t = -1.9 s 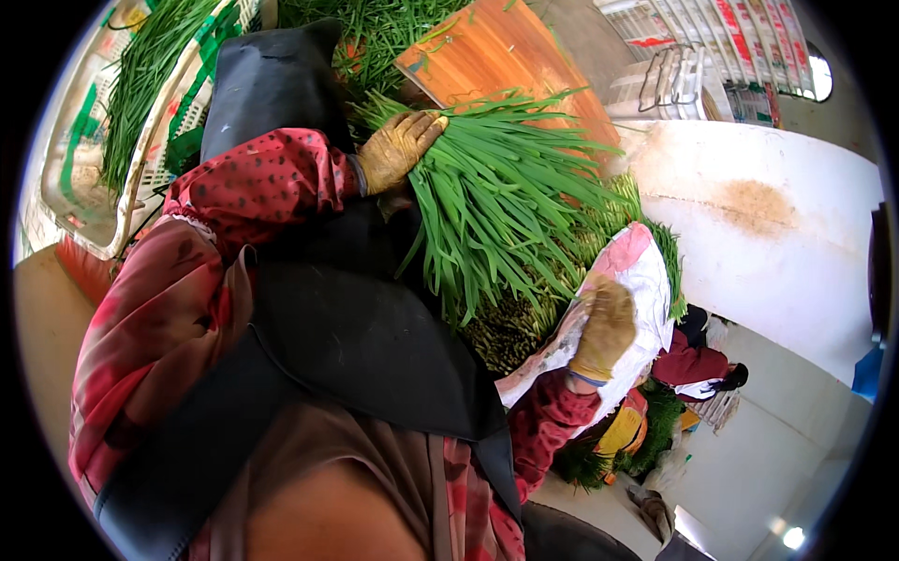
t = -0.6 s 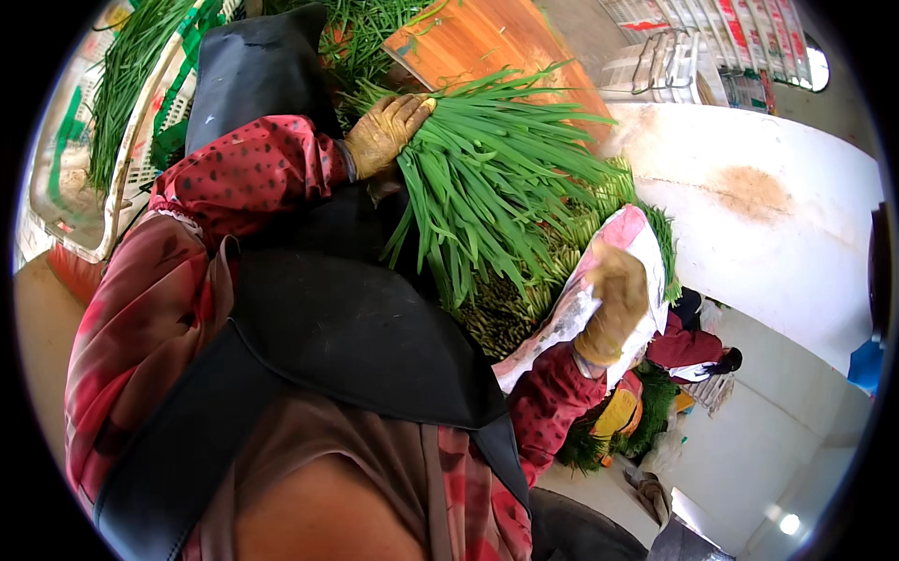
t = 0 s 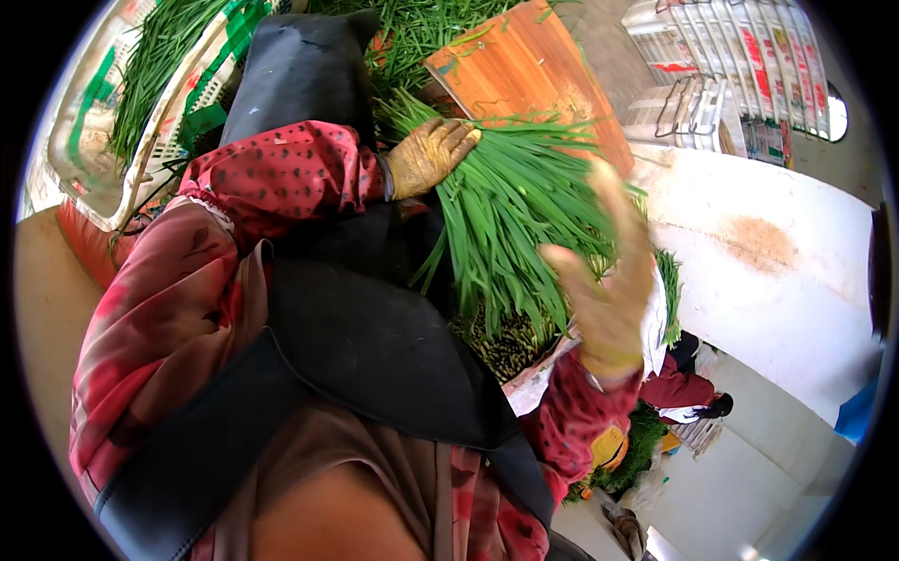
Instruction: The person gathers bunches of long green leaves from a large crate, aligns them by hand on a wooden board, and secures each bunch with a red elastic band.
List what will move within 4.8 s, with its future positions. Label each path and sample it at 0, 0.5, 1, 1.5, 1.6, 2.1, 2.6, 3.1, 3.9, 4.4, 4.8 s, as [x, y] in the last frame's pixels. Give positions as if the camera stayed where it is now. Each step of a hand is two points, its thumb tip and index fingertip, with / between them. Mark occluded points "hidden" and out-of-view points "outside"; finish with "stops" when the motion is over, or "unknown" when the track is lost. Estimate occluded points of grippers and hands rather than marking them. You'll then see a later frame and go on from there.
bunch of green leaves tied with a red band: [499, 194] [488, 187] [480, 174] [444, 126] [434, 123] [445, 101] [443, 125] [324, 44] [646, 211] [604, 419] [464, 497]
left hand: [453, 160]/[482, 135] [426, 168]/[418, 142] [450, 111]/[463, 123] [463, 89]/[463, 44] [468, 97]/[463, 40] [459, 105]/[479, 35] [447, 113]/[495, 73] outside [556, 51]/[572, 53] [465, 362]/[509, 332] [545, 355]/[574, 339]
right hand: [562, 252]/[613, 189] [522, 238]/[537, 191] [512, 271]/[532, 230] [506, 63]/[505, 46] [482, 44]/[481, 32] unknown

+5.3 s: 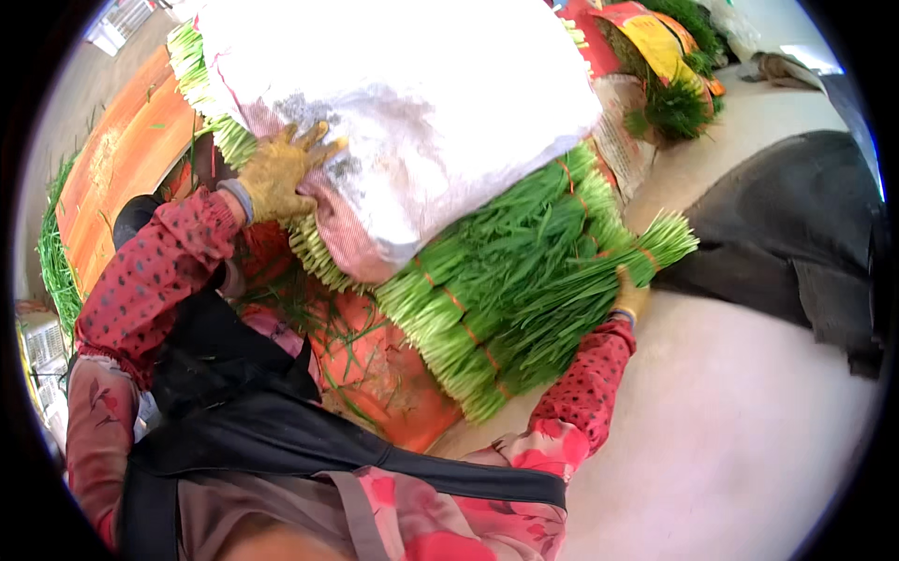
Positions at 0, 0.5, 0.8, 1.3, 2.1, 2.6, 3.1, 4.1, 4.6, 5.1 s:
bunch of green leaves tied with a red band: [590, 297] [590, 278] [595, 289] [506, 293] [506, 293] hidden hidden hidden hidden hidden
thin red band: hidden hidden hidden hidden hidden hidden hidden [129, 148] [136, 126] [153, 112]
left hand: [309, 203]/[344, 139] [301, 211]/[335, 154] [331, 193]/[367, 152] [287, 198]/[310, 153] [116, 387]/[109, 374] [120, 397]/[115, 388] [105, 398]/[99, 388] [115, 454]/[107, 450] [91, 422]/[83, 416] [106, 359]/[102, 346]
right hand: [616, 267]/[633, 265] [556, 250]/[577, 248] [555, 268]/[568, 266] [325, 317]/[323, 309] [305, 232]/[313, 224] [297, 227]/[301, 218] [216, 213]/[212, 206] [130, 160]/[142, 146] [132, 124]/[134, 128] [133, 111]/[138, 114]

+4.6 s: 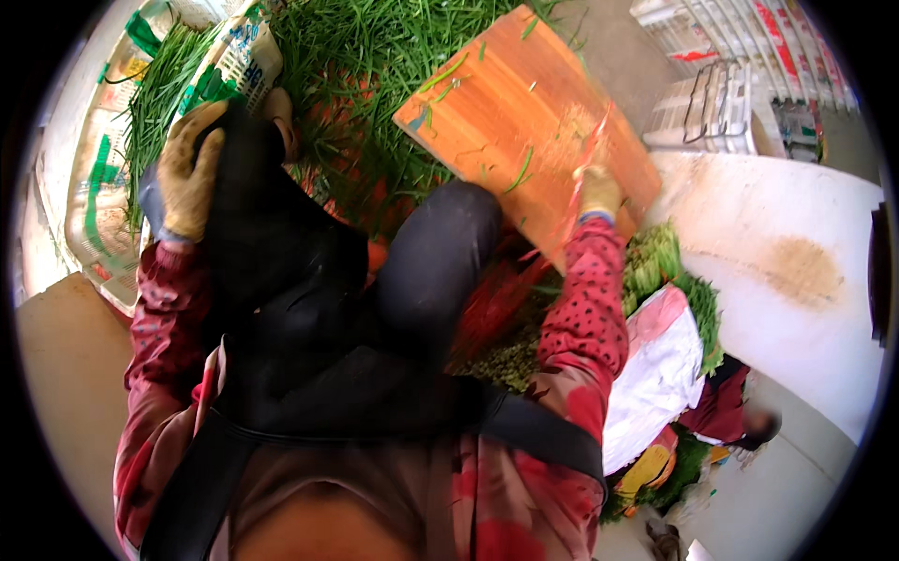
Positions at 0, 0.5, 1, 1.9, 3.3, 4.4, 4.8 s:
thin red band: [590, 161] [610, 228] [569, 201] [583, 195] hidden hidden hidden
left hand: [216, 135]/[219, 109] [344, 195]/[357, 176] [333, 239]/[344, 226] [338, 239]/[346, 229] [176, 203]/[164, 169] [186, 195]/[179, 162] [198, 157]/[193, 154]
right hand: [594, 157]/[588, 157] [619, 203]/[611, 198] [589, 215]/[588, 209] [589, 171]/[582, 177] [304, 127]/[339, 136] outside/[394, 3] [398, 22]/[402, 29]

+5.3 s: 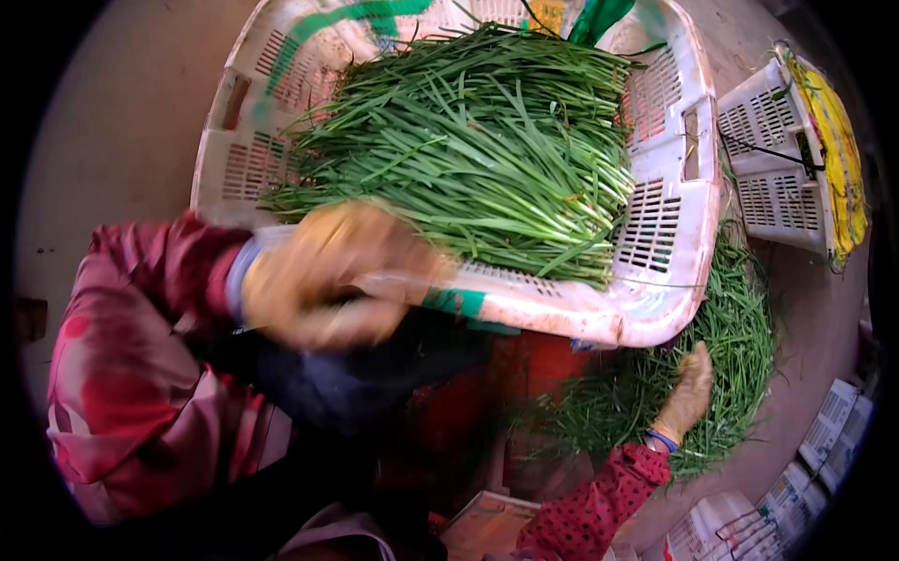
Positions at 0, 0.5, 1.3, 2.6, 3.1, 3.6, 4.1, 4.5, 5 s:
untied bunch of long green leaves: [485, 231] [495, 232] [509, 182] [344, 403] [448, 408] [528, 539] [490, 455] [502, 436] [509, 432]
left hand: [398, 323]/[438, 271] [516, 263]/[571, 202] [506, 194]/[528, 136] [355, 389]/[415, 450] [384, 488]/[426, 473] outside/[495, 535] [433, 440]/[462, 426] [448, 433]/[472, 417] [444, 424]/[466, 405]
right hand: [692, 360]/[697, 347] [660, 263]/[674, 242] [543, 168]/[602, 156] [281, 477]/[305, 474] [490, 507]/[486, 434] [488, 552]/[553, 525] [452, 427]/[478, 420] [472, 439]/[482, 423] [474, 431]/[498, 431]

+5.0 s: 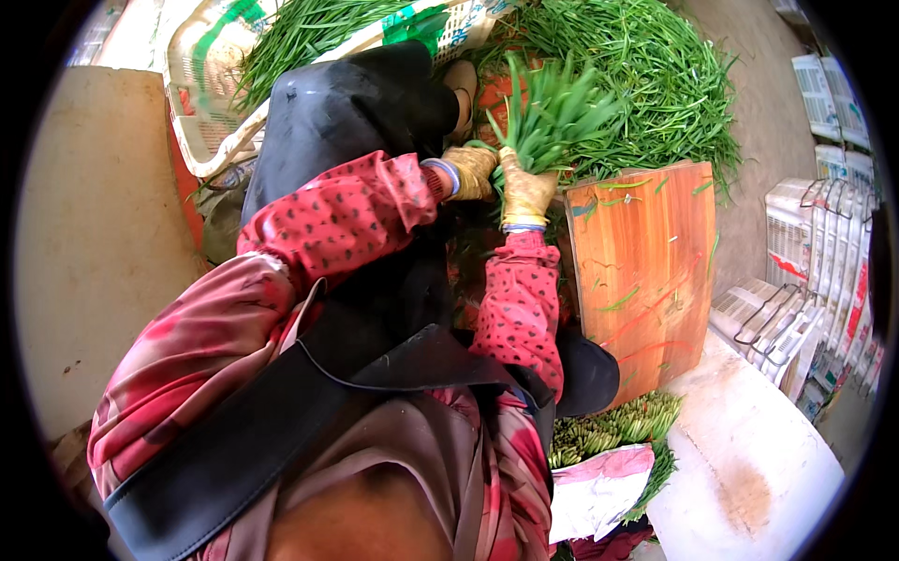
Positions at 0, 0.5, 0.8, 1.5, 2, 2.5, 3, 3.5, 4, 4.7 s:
untied bunch of long green leaves: [534, 140] [526, 155] [405, 202] [327, 213] [338, 209] [337, 166] [340, 155] [346, 176] [339, 188] [353, 197]
left hand: [489, 190]/[492, 166] [458, 179]/[472, 250] [380, 166]/[425, 216] [246, 305]/[267, 272] [256, 300]/[262, 250] [245, 241]/[255, 224] [249, 236]/[263, 208] [250, 233]/[266, 200] [255, 231]/[269, 198] [262, 228]/[274, 198]
right hand: [505, 150]/[525, 145] [490, 164]/[510, 156] [358, 246]/[346, 194] [482, 199]/[477, 190] [427, 204]/[428, 200] [471, 257]/[464, 255] [477, 222]/[476, 222] [557, 211]/[533, 194] [556, 183]/[541, 167] [475, 152]/[492, 148]

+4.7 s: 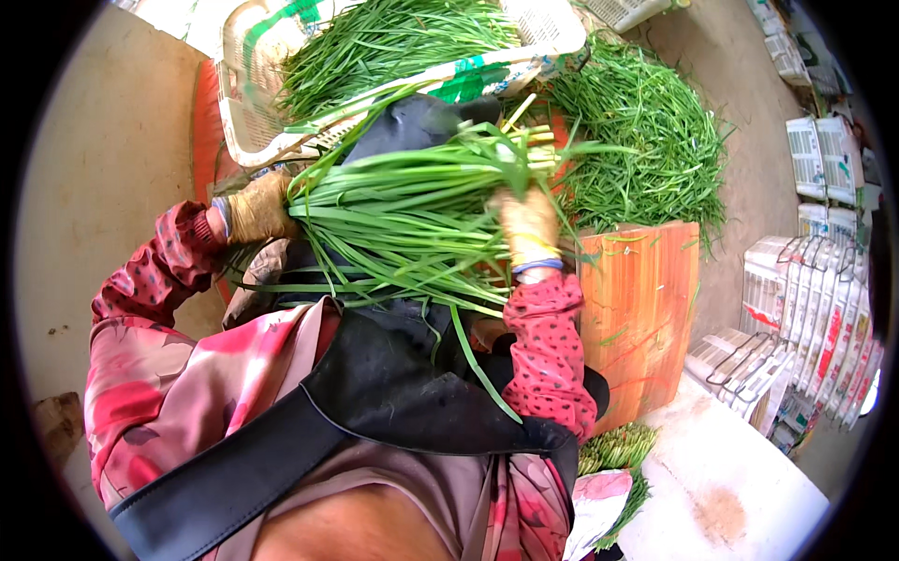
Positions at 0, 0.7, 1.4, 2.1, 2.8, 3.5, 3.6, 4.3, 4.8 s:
untied bunch of long green leaves: [400, 217] [414, 231] [408, 250] [392, 218] [386, 200] [375, 179] [381, 174] [388, 198] [399, 209]
left hand: [303, 230]/[319, 204] [304, 238]/[318, 215] [348, 240]/[378, 228] [262, 240]/[301, 210] [268, 232]/[291, 208] [283, 241]/[304, 213] [284, 240]/[303, 213] [291, 247]/[310, 220] [294, 244]/[317, 219]
right hand: [511, 196]/[522, 194] [579, 185]/[583, 189] [420, 124]/[415, 88] [514, 230]/[495, 231] [523, 196]/[507, 187] [469, 181]/[484, 185] [496, 189]/[498, 190] [571, 162]/[575, 150] [569, 157]/[565, 160]

